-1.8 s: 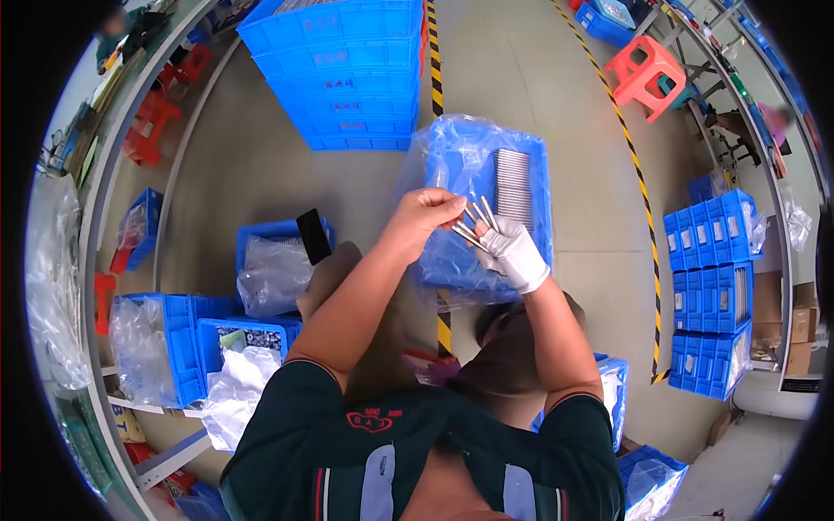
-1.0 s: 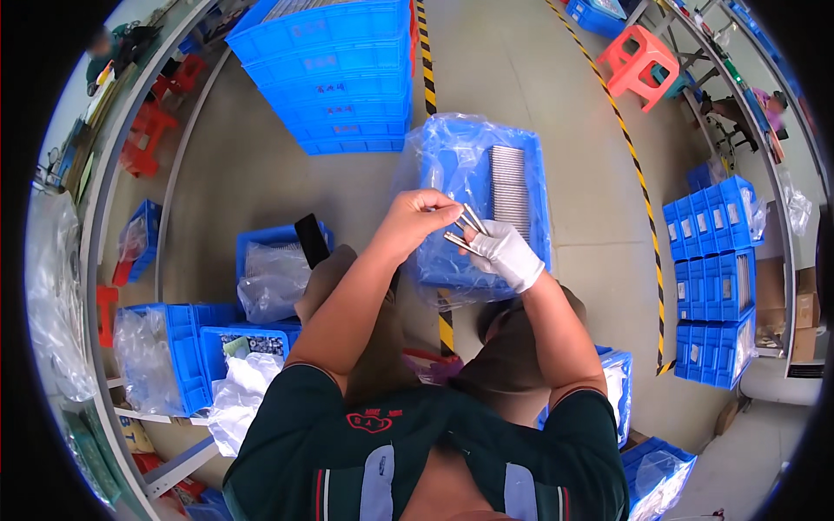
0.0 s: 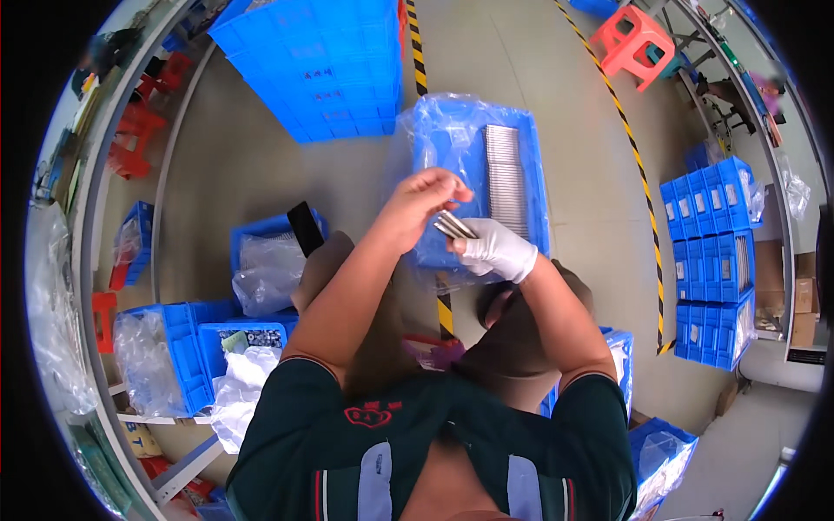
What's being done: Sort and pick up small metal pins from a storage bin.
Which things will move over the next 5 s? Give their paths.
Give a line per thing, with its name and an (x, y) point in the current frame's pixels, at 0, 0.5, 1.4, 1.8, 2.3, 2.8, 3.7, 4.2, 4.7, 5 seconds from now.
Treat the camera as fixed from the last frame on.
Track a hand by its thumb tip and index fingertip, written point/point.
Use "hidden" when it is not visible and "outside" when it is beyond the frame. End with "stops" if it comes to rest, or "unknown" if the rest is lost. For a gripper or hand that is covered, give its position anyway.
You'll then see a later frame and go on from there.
bunch of metal pins: (455, 227) (492, 202) (505, 207) (502, 206) (504, 204) hidden hidden hidden hidden hidden
left hand: (452, 180)/(458, 186) (448, 166)/(457, 180) (453, 166)/(463, 181) (453, 165)/(463, 180) (450, 164)/(461, 180) (448, 164)/(458, 178) (444, 174)/(446, 180) (434, 183)/(434, 191) (431, 193)/(430, 202) (436, 191)/(436, 201)
right hand: (453, 236)/(454, 248) (485, 207)/(483, 205) (516, 210)/(514, 212) (516, 206)/(515, 208) (517, 204)/(516, 206) (497, 210)/(498, 211) (614, 284)/(616, 275) (575, 406)/(577, 400) (571, 347)/(570, 348) (572, 354)/(572, 353)

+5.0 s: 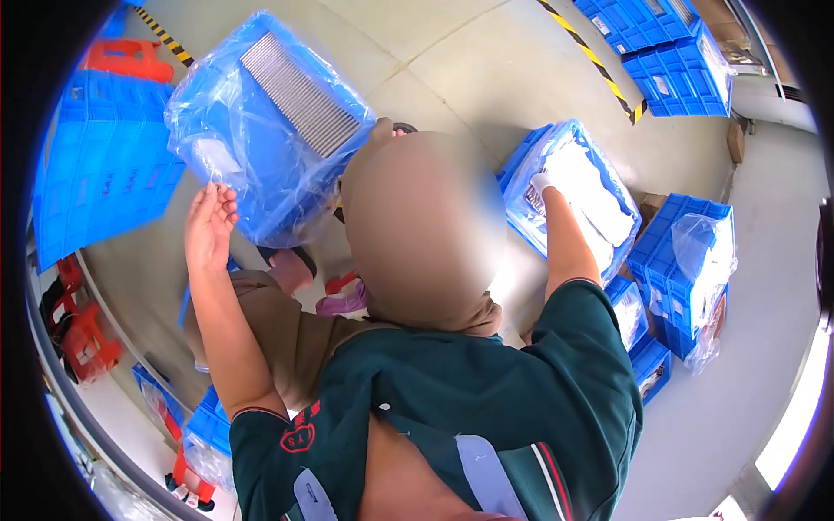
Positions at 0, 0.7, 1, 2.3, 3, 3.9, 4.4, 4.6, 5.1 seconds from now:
bunch of metal pins: hidden (539, 185) (553, 187) (410, 72) (216, 158) (207, 172) (204, 190) stops
right hand: (534, 172)/(535, 171) (529, 176)/(534, 170) (551, 178)/(556, 171) (405, 83)/(408, 93) (219, 168)/(228, 161) (210, 181)/(220, 171) (206, 196)/(219, 201) stops

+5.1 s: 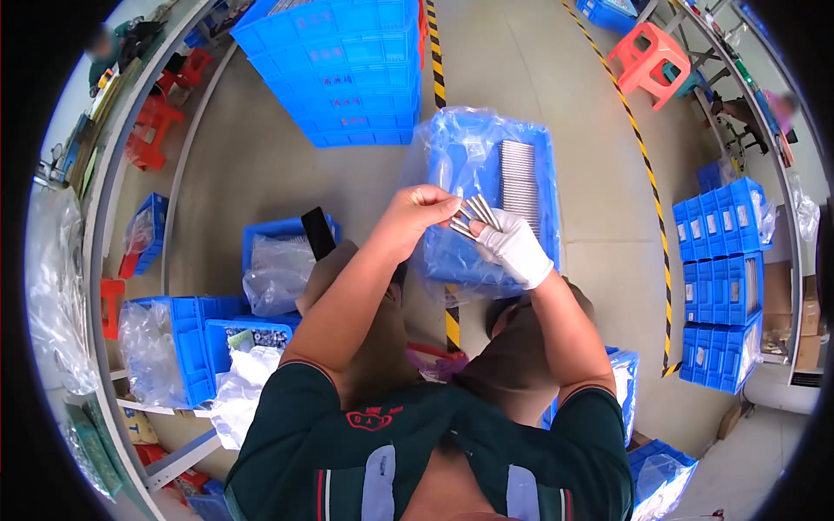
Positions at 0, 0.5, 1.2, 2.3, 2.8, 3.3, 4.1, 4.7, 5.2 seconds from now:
bunch of metal pins: (476, 219) (472, 223) (469, 228) (466, 235) (498, 190) (489, 209) stops
left hand: (454, 202)/(459, 207) (456, 205)/(461, 207) (456, 198)/(459, 200) (458, 200)/(462, 204) (469, 187)/(486, 185) (464, 179)/(469, 189) (444, 182)/(451, 199) (458, 200)/(461, 208) (462, 199)/(466, 205)
right hand: (475, 222)/(478, 236) (472, 223)/(474, 240) (470, 224)/(473, 242) (467, 231)/(468, 253) (483, 186)/(485, 181) (514, 181)/(492, 185) (486, 216)/(481, 227) (485, 216)/(488, 221) (483, 219)/(489, 221)

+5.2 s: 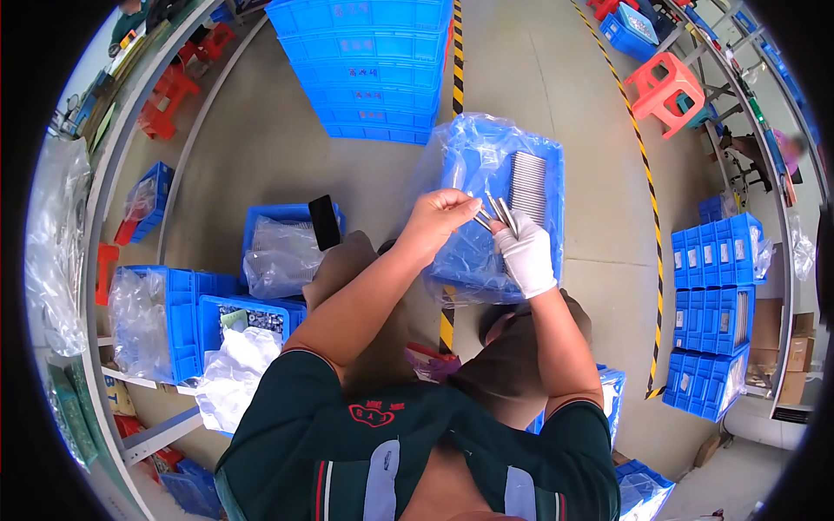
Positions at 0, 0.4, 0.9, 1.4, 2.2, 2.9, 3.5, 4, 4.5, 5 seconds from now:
bunch of metal pins: (498, 218) (498, 219) (494, 227) (487, 237) (483, 240) (478, 247) (468, 278) (528, 214) (525, 228) hidden
left hand: (477, 202)/(479, 209) (480, 211)/(481, 213) (478, 210)/(479, 215) (477, 210)/(479, 214) (476, 215)/(478, 216) (476, 216)/(478, 218) (502, 250)/(504, 261) (481, 200)/(487, 216) stops
right hand: (495, 224)/(500, 227) (495, 226)/(502, 225) (494, 230)/(491, 243) (489, 229)/(487, 250) (482, 233)/(485, 254) (476, 244)/(472, 263) (455, 283)/(456, 287) (516, 218)/(516, 219) (530, 230)/(528, 227) (538, 221)/(536, 224)

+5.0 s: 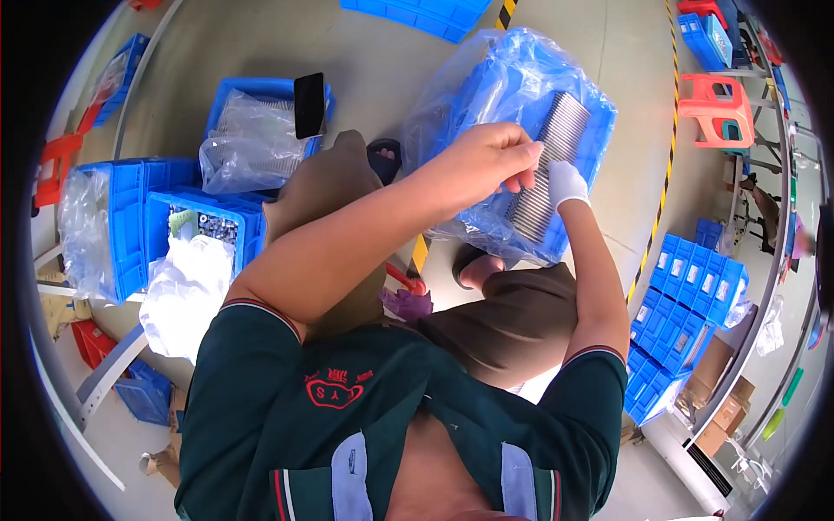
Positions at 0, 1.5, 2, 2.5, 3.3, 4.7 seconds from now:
left hand: (539, 148)/(533, 172) (541, 144)/(537, 167) (531, 135)/(527, 155) (430, 189)/(427, 183) (360, 29)/(352, 44) (318, 90)/(334, 108)
right hand: (557, 173)/(554, 174) (532, 168)/(530, 168) (599, 167)/(596, 151) (541, 384)/(540, 381) (515, 353)/(514, 355) (501, 348)/(511, 342)

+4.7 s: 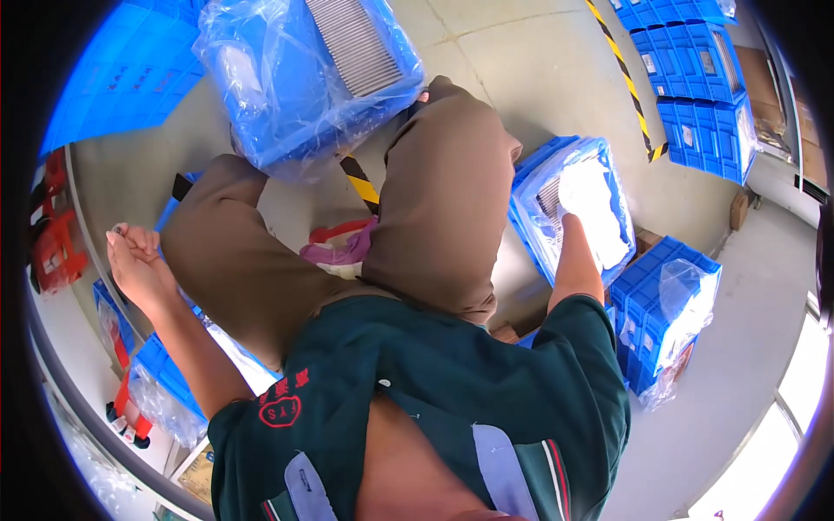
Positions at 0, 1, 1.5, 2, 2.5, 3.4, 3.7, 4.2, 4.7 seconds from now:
bunch of metal pins: hidden (606, 188) (567, 37) (243, 47) (238, 48) (239, 63) (228, 72) (216, 87) (218, 97)
left hand: (112, 233)/(126, 226) (116, 186)/(132, 177) (168, 51)/(188, 52) (182, 73)/(201, 75) (194, 75)/(206, 73) (198, 82)/(206, 79) (186, 83)/(197, 78) (193, 90)/(207, 87) (192, 90)/(202, 90)
right hand: (540, 201)/(547, 188) (600, 187)/(603, 181) (550, 51)/(539, 49) (247, 55)/(252, 62) (240, 59)/(248, 66) (241, 73)/(256, 76) (230, 79)/(245, 87) (218, 90)/(232, 107) (214, 96)/(238, 114)

